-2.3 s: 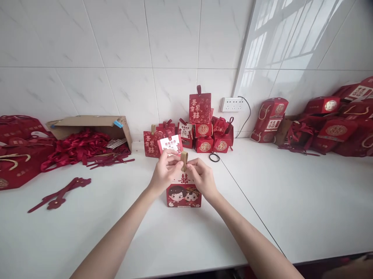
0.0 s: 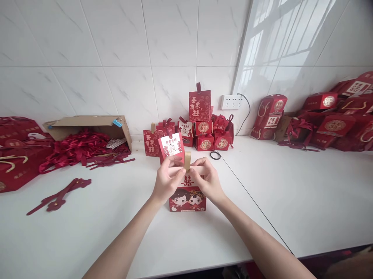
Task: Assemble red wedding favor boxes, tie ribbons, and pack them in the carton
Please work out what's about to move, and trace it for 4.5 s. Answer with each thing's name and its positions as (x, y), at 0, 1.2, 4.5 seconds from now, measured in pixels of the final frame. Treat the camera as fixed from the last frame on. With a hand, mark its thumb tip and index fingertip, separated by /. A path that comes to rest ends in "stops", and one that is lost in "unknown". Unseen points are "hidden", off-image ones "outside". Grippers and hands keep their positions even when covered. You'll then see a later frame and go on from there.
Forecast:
right hand: (191, 170)/(194, 169) (196, 161)/(196, 171) unknown

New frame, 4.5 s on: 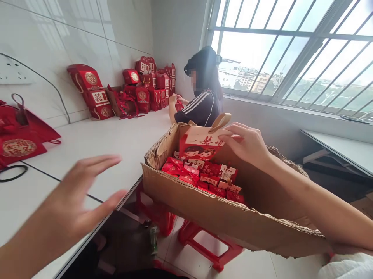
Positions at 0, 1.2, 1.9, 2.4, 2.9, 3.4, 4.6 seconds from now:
red cartoon couple favor box with gold ribbon: (201, 144) (192, 148) hidden hidden hidden hidden hidden
right hand: (222, 136)/(218, 136) (198, 151)/(199, 138) (172, 158)/(173, 156) unknown

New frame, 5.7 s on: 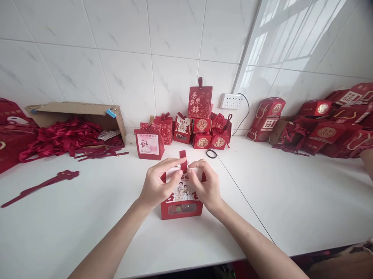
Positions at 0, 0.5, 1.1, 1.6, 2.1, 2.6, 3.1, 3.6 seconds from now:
red favor box with white flap and clear window: (182, 195) (182, 195) (182, 194) (182, 195) (182, 194) (196, 173) (196, 151) (191, 164)
left hand: (181, 170)/(189, 160) (180, 169)/(188, 160) (180, 167)/(186, 161) (181, 169)/(173, 157) (180, 170)/(178, 169) (184, 174)/(177, 154) (188, 174)/(172, 154) (176, 160)/(181, 162)
right hand: (190, 169)/(189, 171) (191, 169)/(189, 170) (188, 168)/(189, 170) (189, 169)/(190, 171) (191, 171)/(191, 171) (216, 154)/(217, 155) (210, 153)/(205, 146) (203, 155)/(188, 162)

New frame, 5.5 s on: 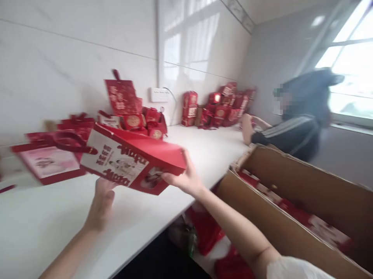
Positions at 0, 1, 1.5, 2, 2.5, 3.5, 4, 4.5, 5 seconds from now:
red favor box with white flap and clear window: (134, 160) (264, 188) hidden hidden hidden hidden hidden hidden hidden
red bride-and-groom favor box with red ribbon: hidden hidden (71, 173) (71, 173) (75, 179) (115, 204) stops
right hand: (162, 174)/(172, 147) (261, 192)/(262, 182) unknown

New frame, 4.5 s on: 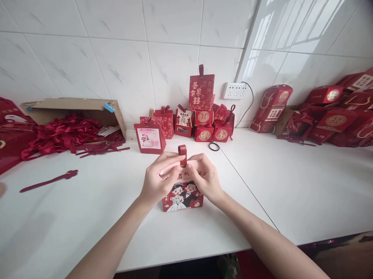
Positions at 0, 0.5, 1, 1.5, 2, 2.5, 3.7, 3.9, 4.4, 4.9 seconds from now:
red bride-and-groom favor box with red ribbon: (182, 191) (183, 190) (183, 190) (182, 192) (182, 193) (182, 190) (200, 160) (199, 168) (198, 171) (194, 167)
left hand: (180, 165)/(186, 158) (179, 165)/(185, 159) (179, 165)/(184, 161) (180, 166)/(183, 160) (178, 166)/(182, 162) (180, 164)/(178, 154) (191, 171)/(184, 153) (202, 190)/(198, 161) (200, 187)/(199, 170) (195, 181)/(194, 170)
right hand: (188, 164)/(189, 165) (189, 163)/(190, 166) (188, 163)/(190, 167) (189, 164)/(190, 166) (189, 163)/(191, 168) (189, 162)/(190, 166) (214, 140)/(203, 147) (220, 140)/(211, 151) (217, 147)/(210, 150) (216, 144)/(207, 146)

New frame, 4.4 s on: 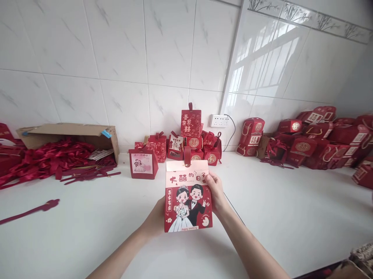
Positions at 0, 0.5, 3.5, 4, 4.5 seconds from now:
left hand: (190, 214)/(189, 196) (185, 208)/(185, 196) unknown

